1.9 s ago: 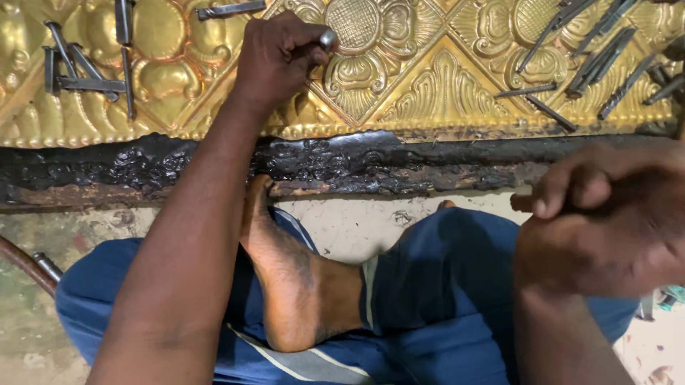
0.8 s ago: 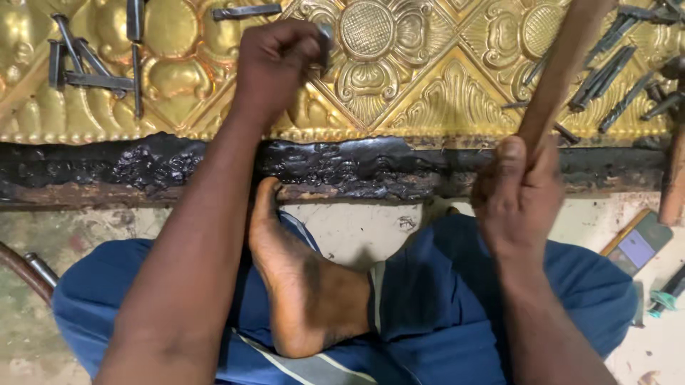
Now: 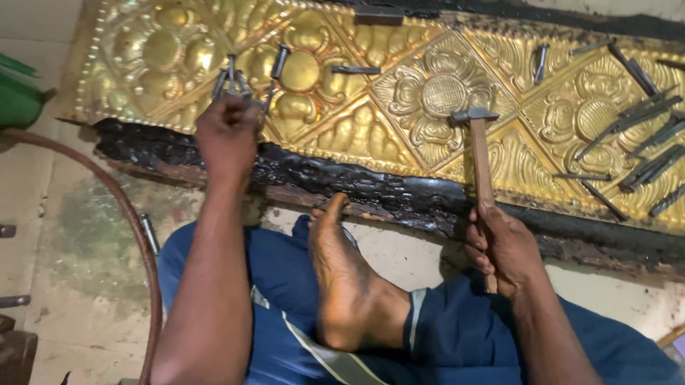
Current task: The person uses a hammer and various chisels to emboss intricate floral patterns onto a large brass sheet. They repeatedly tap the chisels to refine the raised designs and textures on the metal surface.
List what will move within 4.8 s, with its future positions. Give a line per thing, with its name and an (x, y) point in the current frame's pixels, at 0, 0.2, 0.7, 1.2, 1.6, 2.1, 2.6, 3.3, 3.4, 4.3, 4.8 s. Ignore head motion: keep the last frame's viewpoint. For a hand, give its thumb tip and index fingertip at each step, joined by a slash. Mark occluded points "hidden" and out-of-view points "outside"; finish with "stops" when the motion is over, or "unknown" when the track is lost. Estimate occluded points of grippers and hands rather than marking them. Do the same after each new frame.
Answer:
small wooden-handled hammer: (481, 171) (476, 170) (482, 168) (481, 166) (482, 172) (481, 170) (484, 170) (496, 141) (474, 127) (515, 122) (503, 106)
stout steel punch: (244, 109) (206, 113) (220, 88) stops
slim round-headed steel punch: (231, 73) (231, 73) (231, 73) (242, 64) (249, 58) (251, 57) (326, 82) (419, 97) (418, 96) (421, 98) (420, 101)
square-shanked steel chisel: (241, 98) (241, 98) (241, 98) (241, 98) (254, 99) stops
left hand: (253, 110)/(248, 106) (210, 121)/(203, 114) (215, 112)/(197, 86) (223, 62)/(221, 59) (240, 74)/(235, 55) (248, 81)/(238, 60) (329, 81)/(321, 74) (413, 105)/(414, 94) (413, 105)/(414, 94) (417, 103)/(417, 98) (412, 105)/(414, 100)
right hand: (483, 200)/(470, 217) (479, 202)/(466, 218) (482, 200)/(467, 216) (477, 201)/(463, 218) (476, 203)/(463, 218) (477, 203)/(465, 218) (485, 203)/(474, 206) (484, 207)/(506, 168) (489, 206)/(509, 168) (490, 195)/(506, 157) (478, 198)/(482, 165)

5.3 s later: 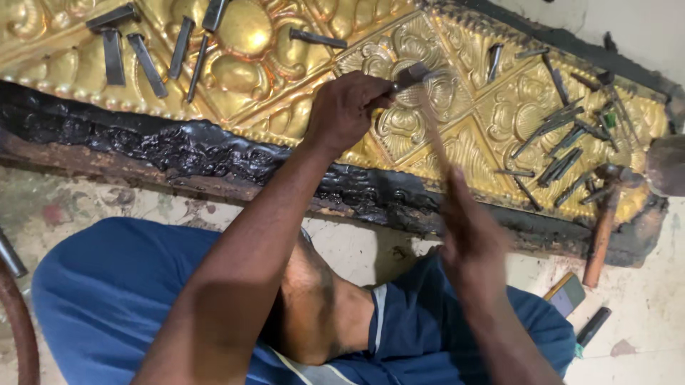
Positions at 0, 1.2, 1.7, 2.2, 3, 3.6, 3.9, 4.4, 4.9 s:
small wooden-handled hammer: (437, 139) (606, 163) (445, 145) (523, 155) (428, 208) (432, 217) (428, 222) (426, 201) (420, 199)
slim round-headed steel punch: (390, 91) (395, 88) (388, 95) (367, 60) (257, 55) (193, 51) stops
square-shanked steel chisel: (181, 47) (181, 47) (181, 47) (181, 47) (181, 47) (181, 47) (181, 47) (169, 5) outside
left hand: (386, 92)/(394, 90) (383, 97)/(396, 89) (384, 98)/(397, 88) (372, 71)/(379, 69) (283, 79)/(276, 73) (372, 303)/(364, 285) (354, 275)/(334, 266) (186, 37)/(150, 10) outside
right hand: (474, 215)/(494, 179) (495, 222)/(535, 187) (465, 217)/(488, 182) (485, 231)/(506, 201) (435, 256)/(423, 233) (432, 266)/(424, 239) (429, 269)/(420, 243) (425, 249)/(412, 235) (420, 244)/(408, 234)

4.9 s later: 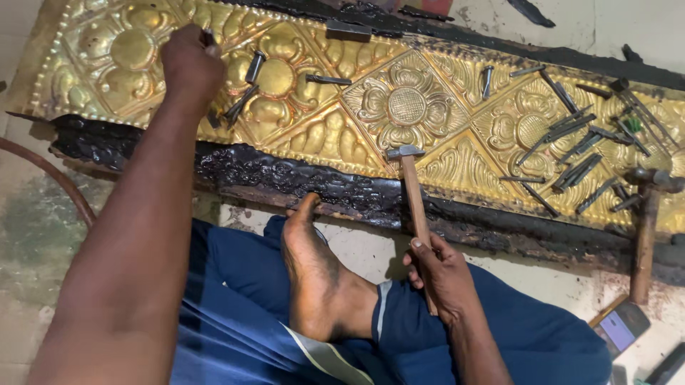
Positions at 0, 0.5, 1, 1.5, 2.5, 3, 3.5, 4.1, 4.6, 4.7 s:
small wooden-handled hammer: (415, 201) (409, 192) (392, 126) (404, 107) (453, 83) (394, 121) (477, 149) (432, 168) (432, 167) (472, 198)
square-shanked steel chisel: (209, 40) (349, 90) (361, 107) (364, 108) (369, 103) (359, 107) (349, 112) (370, 131) stops
left hand: (226, 56)/(222, 48) (357, 97)/(359, 84) (364, 110)/(368, 102) (365, 113)/(365, 105) (370, 113)/(373, 107) (365, 109)/(368, 102) (353, 120)/(357, 113) (368, 133)/(374, 128) stops
right hand: (416, 243)/(409, 236) (415, 240)/(410, 233) (413, 192)/(415, 151) (417, 198)/(417, 146) (440, 194)/(448, 141) (426, 186)/(432, 152) (453, 202)/(454, 202) (422, 209)/(431, 215) (430, 208)/(440, 208) (435, 211)/(444, 200)

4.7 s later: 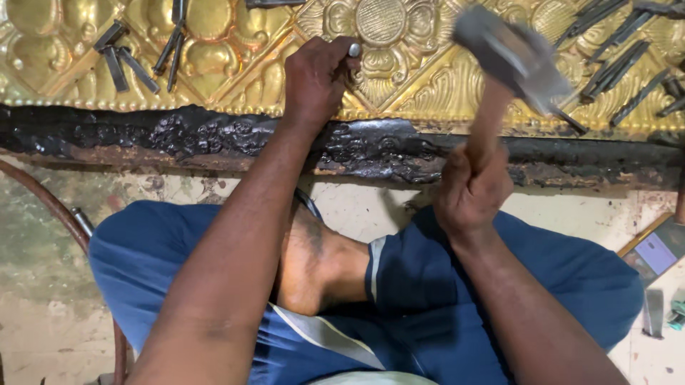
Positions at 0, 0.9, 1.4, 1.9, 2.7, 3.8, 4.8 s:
small wooden-handled hammer: (490, 115) (437, 103) (424, 111) (418, 106) (481, 68) (475, 49) (430, 73)
square-shanked steel chisel: (353, 50) (356, 41) (351, 46) (350, 45) (206, 8) (173, 51) (173, 51)
left hand: (346, 57)/(352, 42) (335, 65)/(351, 45) (335, 64)/(350, 46) (334, 66)/(349, 45) (238, 20)/(241, 12) (255, 56)/(261, 28) (138, 133)/(95, 103)
right hand: (444, 141)/(454, 124) (429, 139)/(441, 138) (421, 141)/(427, 130) (422, 142)/(430, 130) (460, 121)/(468, 126) (473, 99)/(472, 103) (439, 115)/(436, 125)

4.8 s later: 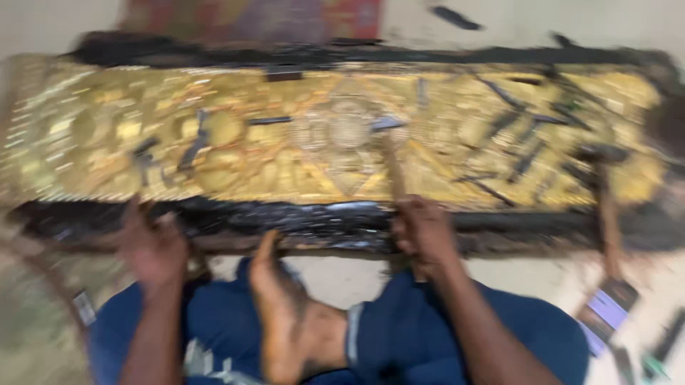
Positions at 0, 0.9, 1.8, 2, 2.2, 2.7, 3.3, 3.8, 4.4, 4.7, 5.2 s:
small wooden-handled hammer: (395, 173) (376, 204) (415, 166) (401, 163) (449, 99) (380, 152) (494, 174) (384, 162) (395, 161) (390, 138) (420, 113)
flat dark steel chisel: (270, 120) (282, 135) (332, 132) (327, 134) (331, 133) (333, 137) (334, 140) (338, 143) (314, 129) (319, 132) (320, 127)
left hand: (167, 213)/(142, 190) (270, 134)/(266, 127) (341, 146)/(337, 142) (339, 144)/(336, 142) (341, 146)/(336, 143) (345, 149)/(336, 144) (341, 146)/(337, 144) (338, 150)/(340, 140) (327, 136)/(328, 137) stops
right hand: (404, 204)/(403, 212) (395, 226)/(386, 234) (413, 219)/(414, 213) (419, 207)/(420, 203) (419, 161)/(424, 149) (404, 193)/(412, 180) (425, 194)/(438, 166) (411, 207)/(423, 182) (409, 217)/(420, 191) (417, 198)/(421, 165) (412, 152)/(418, 113)

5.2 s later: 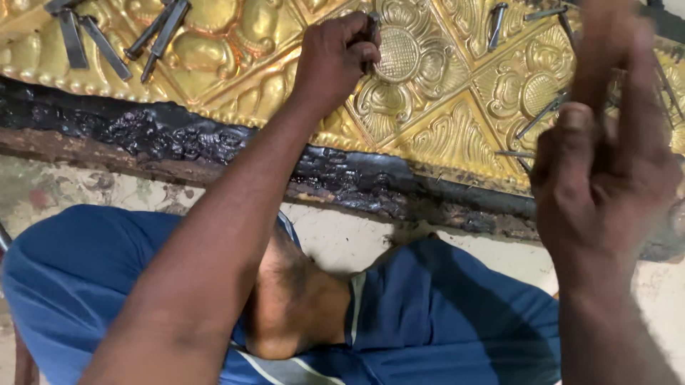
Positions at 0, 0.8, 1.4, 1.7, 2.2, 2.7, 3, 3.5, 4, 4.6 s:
small wooden-handled hammer: (599, 53) (503, 83) (458, 97) (439, 103) (515, 109) (530, 115) (508, 112) (511, 111) (503, 121) (512, 131)
flat dark steel chisel: (372, 27) (377, 39) (376, 49) (384, 54) (310, 27) outside (228, 1) outside outside (273, 21)
left hand: (370, 45)/(370, 46) (373, 56)/(374, 52) (371, 60)/(380, 44) (364, 69)/(384, 44) (279, 16)/(283, 5) (219, 22)/outside (220, 13)/outside outside (234, 14)/outside (282, 43)/(258, 4)
right hand: (553, 112)/(589, 52) (617, 148)/(594, 145) (485, 177)/(510, 140) (468, 185)/(498, 149) (480, 186)/(510, 154) (492, 172)/(522, 149) (489, 163)/(506, 145) (490, 161)/(494, 145) (485, 169)/(482, 154) (481, 173)/(481, 157)

